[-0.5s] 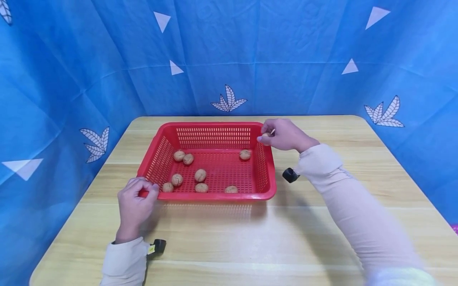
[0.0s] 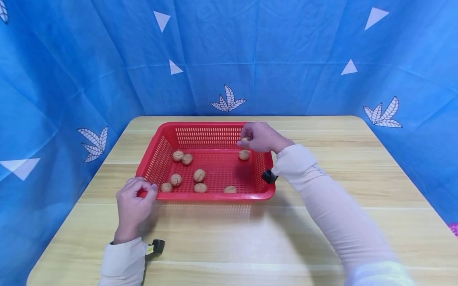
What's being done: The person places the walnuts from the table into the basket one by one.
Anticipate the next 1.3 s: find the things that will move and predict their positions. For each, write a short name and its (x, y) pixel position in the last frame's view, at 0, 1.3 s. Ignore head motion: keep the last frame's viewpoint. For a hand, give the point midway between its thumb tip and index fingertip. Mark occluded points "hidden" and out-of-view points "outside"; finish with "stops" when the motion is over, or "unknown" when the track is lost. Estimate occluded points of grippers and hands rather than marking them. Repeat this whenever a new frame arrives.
brown walnut: (244, 141) (228, 163)
left hand: (149, 189) (151, 178)
right hand: (238, 143) (261, 137)

